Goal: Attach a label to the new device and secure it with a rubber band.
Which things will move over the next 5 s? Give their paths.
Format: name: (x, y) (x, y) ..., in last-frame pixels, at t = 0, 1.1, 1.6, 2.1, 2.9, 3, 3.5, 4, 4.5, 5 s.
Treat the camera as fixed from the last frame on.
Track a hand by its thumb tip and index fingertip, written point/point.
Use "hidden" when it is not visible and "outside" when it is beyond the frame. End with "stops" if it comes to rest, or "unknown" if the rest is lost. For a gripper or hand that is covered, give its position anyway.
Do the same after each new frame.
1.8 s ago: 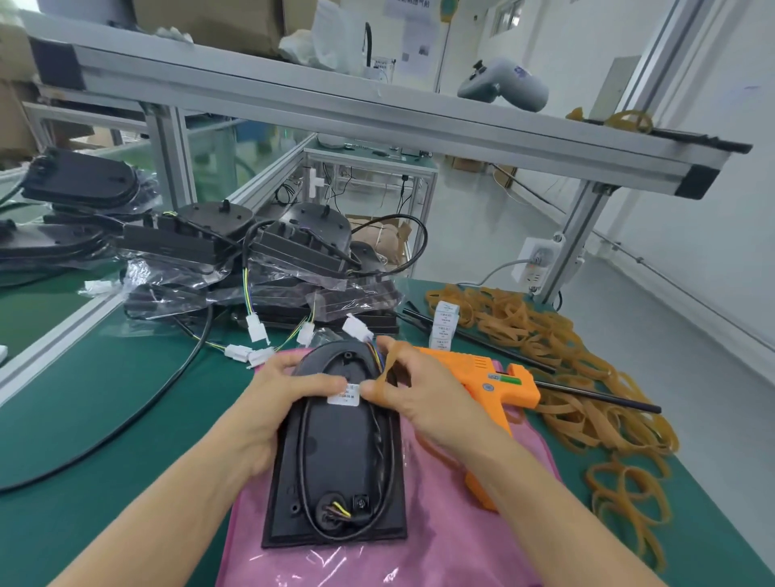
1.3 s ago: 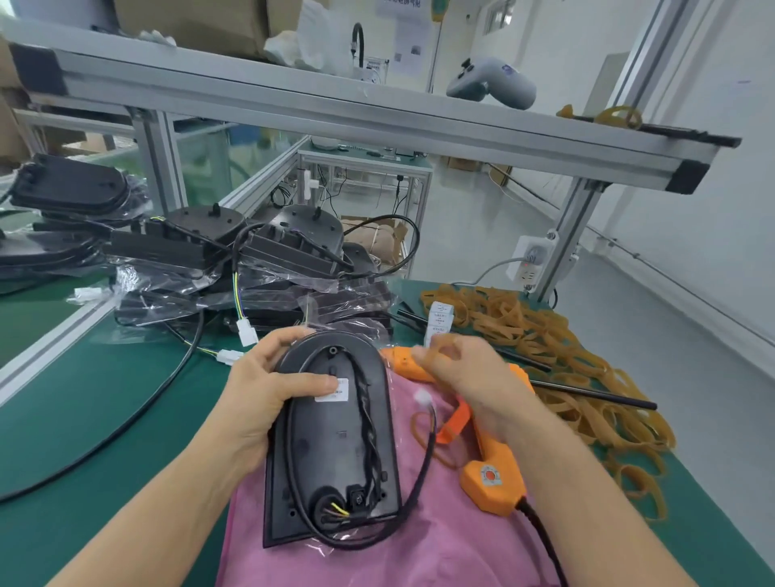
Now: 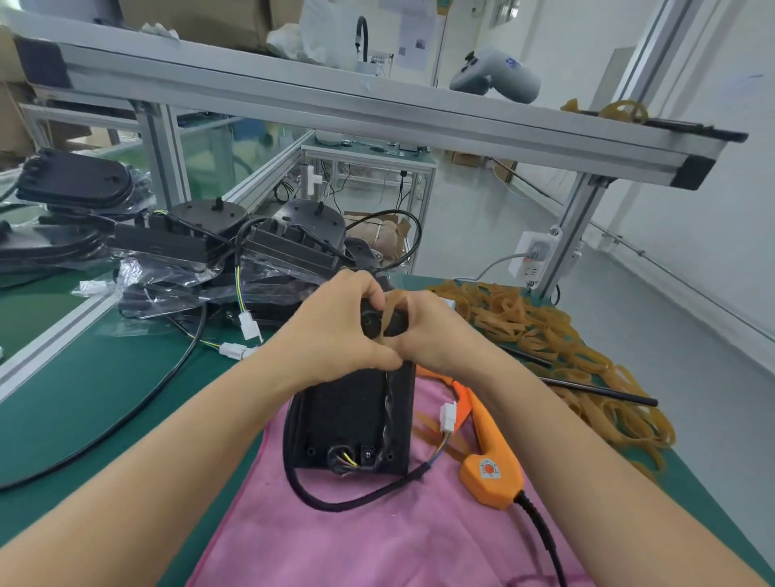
black device with coiled cable: (354, 399) (351, 404) (352, 406) (352, 399) (348, 385) (355, 388) (370, 399) (350, 396) (347, 396) (335, 392)
tan rubber band: (389, 315) hidden (326, 365) (333, 375) (366, 347) (357, 345) (353, 350) stops
left hand: (397, 356)/(381, 308) (375, 296)/(385, 285) (285, 371)/(305, 338) (320, 336)/(335, 321) (347, 337)/(332, 327) (356, 336)/(345, 329) (342, 411)/(362, 388) (331, 388)/(346, 388) (329, 389)/(345, 388) (321, 397)/(335, 399)
right hand: (370, 351)/(377, 339) (356, 364)/(358, 312) (354, 377)/(358, 323) (357, 373)/(360, 314) (393, 330)/(391, 327) (365, 338)/(365, 336) (386, 339)/(378, 355) (361, 500)/(359, 479) (389, 417)/(378, 406) (432, 456)/(420, 442)

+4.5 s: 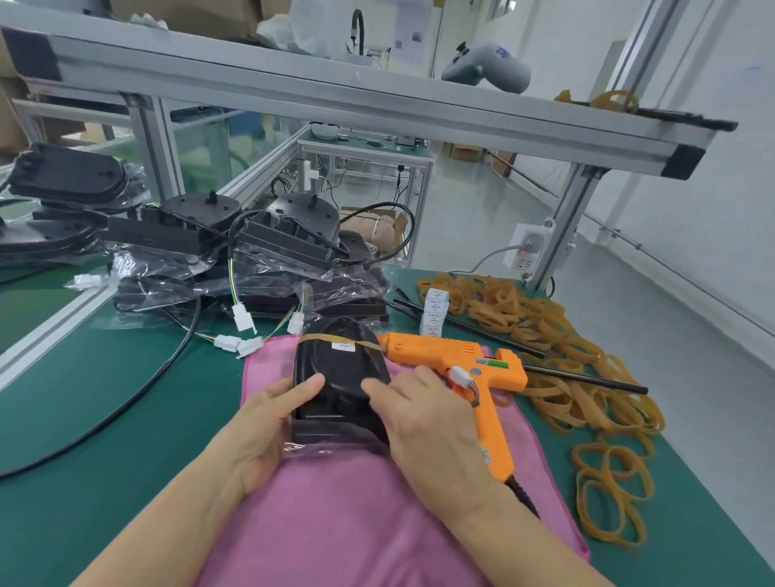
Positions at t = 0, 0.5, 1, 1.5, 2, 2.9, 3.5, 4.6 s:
black device with coiled cable: (340, 385) (329, 382) (349, 381) (353, 412) stops
tan rubber band: hidden hidden hidden hidden hidden hidden (558, 381) (488, 333)
left hand: (322, 378)/(339, 378) (314, 386)/(328, 388) (332, 400)/(347, 383) (363, 402)/(355, 380) (409, 433)/(421, 432) (396, 401)/(419, 392) (393, 407)/(417, 394) (397, 401)/(417, 382)
right hand: (381, 405)/(370, 395) (424, 443)/(412, 430) (383, 345)/(383, 320) (375, 352)/(371, 346) (382, 346)/(380, 356) (557, 355)/(575, 394) (573, 375)/(552, 380) (502, 328)/(499, 330)

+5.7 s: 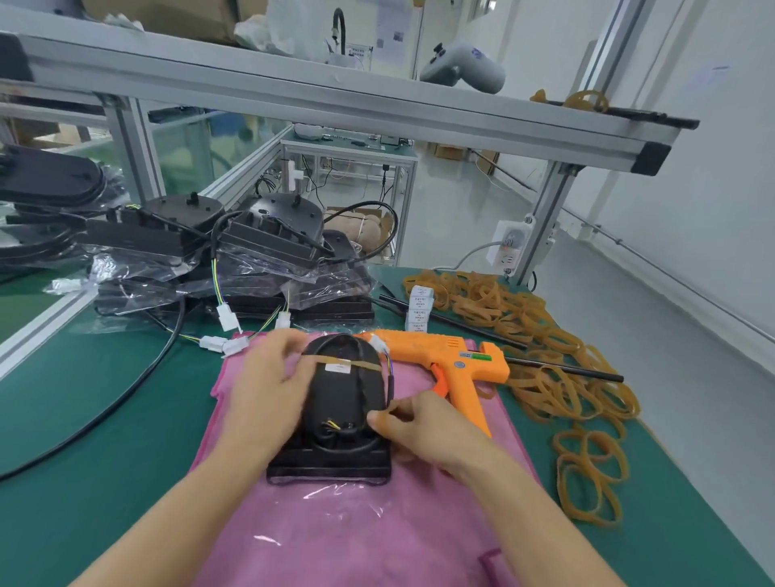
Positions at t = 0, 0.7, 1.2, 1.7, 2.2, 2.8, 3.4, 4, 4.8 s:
black device with coiled cable: (337, 409) (323, 377) (317, 370) (339, 414) (347, 420) (348, 416) (339, 338) (349, 298) (369, 356)
tan rubber band: (394, 415) (384, 396) (394, 351) (375, 343) (342, 348) (389, 416) (391, 378) (363, 345) (369, 378)
left hand: (314, 357)/(317, 346) (314, 388)/(279, 341) (298, 389)/(308, 341) (328, 416)/(336, 400) (378, 387)/(340, 374) (372, 380)/(332, 358) (318, 348)/(303, 305) (359, 383)/(353, 380) (272, 397)/(308, 402)
right hand: (363, 414)/(379, 442) (357, 405)/(352, 378) (370, 348)/(362, 346) (357, 346)/(367, 350) (325, 348)/(337, 359) (368, 412)/(398, 439) (364, 369)/(339, 367) (338, 333)/(345, 362) (392, 386)/(382, 382)

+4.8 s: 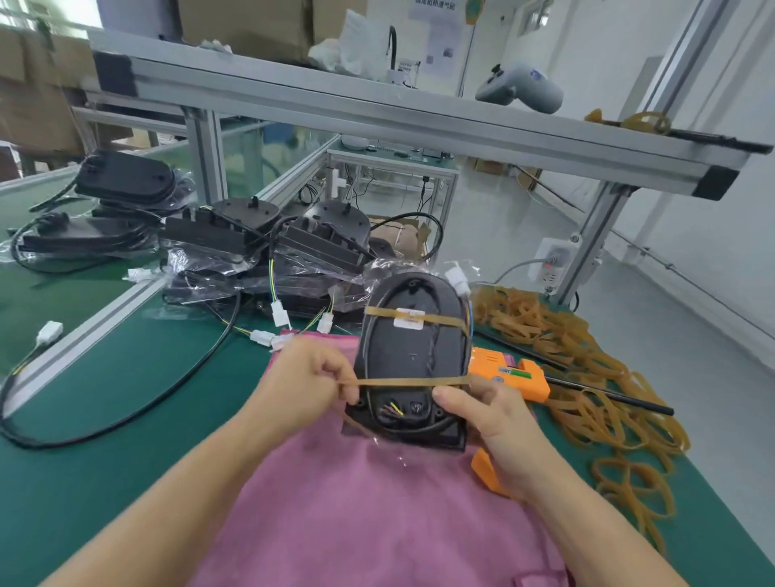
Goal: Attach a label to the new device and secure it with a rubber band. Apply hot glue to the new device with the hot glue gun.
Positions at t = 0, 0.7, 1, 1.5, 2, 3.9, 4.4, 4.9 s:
black device with coiled cable: (412, 361) (421, 328) (413, 365) (400, 363) (369, 386) (353, 391) hidden hidden
tan rubber band: (409, 382) (414, 334) (402, 354) (402, 368) (385, 385) (346, 391) stops
orange hot glue gun: (496, 378) (496, 378) (496, 378) (496, 378) (496, 378) (554, 350) hidden hidden
left hand: (318, 392)/(354, 399) (377, 386)/(390, 386) (340, 365)/(361, 315) (375, 367)/(373, 357) (362, 372)/(366, 367) (349, 373)/(344, 363) unknown
right hand: (433, 392)/(423, 388) (461, 332)/(451, 336) (452, 368)/(434, 367) (428, 379)/(408, 374) (423, 392)/(417, 391) (562, 411)/(508, 367) unknown

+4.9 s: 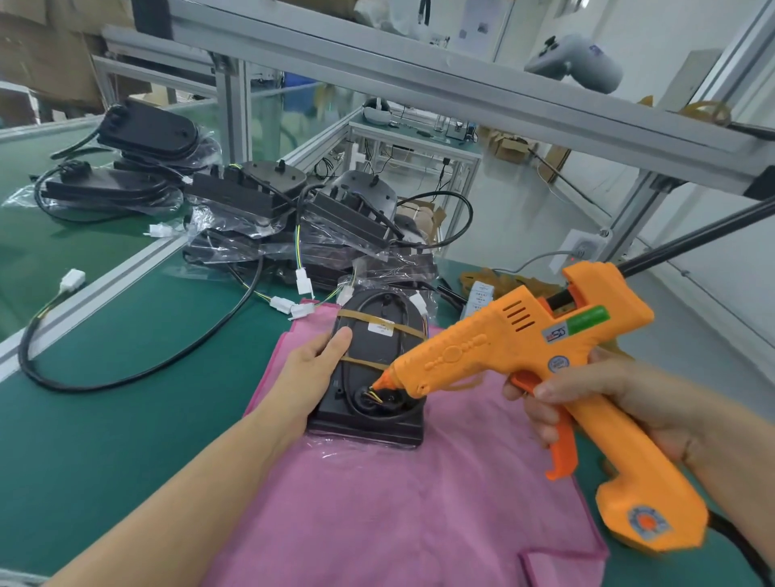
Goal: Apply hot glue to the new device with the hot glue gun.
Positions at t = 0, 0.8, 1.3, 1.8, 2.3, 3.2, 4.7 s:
orange hot glue gun: hidden hidden hidden hidden (524, 338) (546, 342) (539, 338)

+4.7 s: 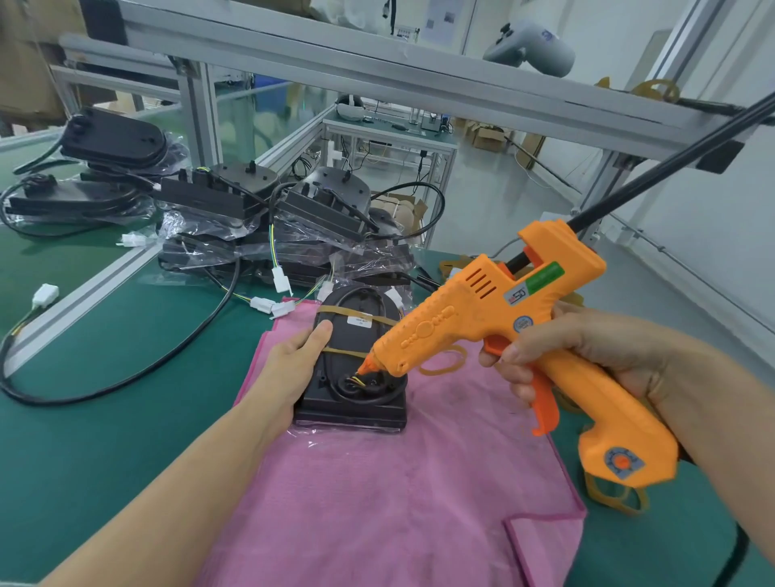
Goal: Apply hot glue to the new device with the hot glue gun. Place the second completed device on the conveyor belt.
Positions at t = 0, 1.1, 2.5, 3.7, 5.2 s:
black device with coiled cable: (354, 358) (354, 357) (310, 324) outside hidden
orange hot glue gun: (503, 312) (494, 314) (519, 380) stops
left hand: (327, 323)/(344, 333) (327, 323)/(344, 333) (261, 295)/(286, 297) outside (196, 169)/(192, 190)
right hand: (504, 368)/(483, 361) (501, 373)/(476, 367) (399, 312)/(408, 288) outside (224, 225)/(230, 190)

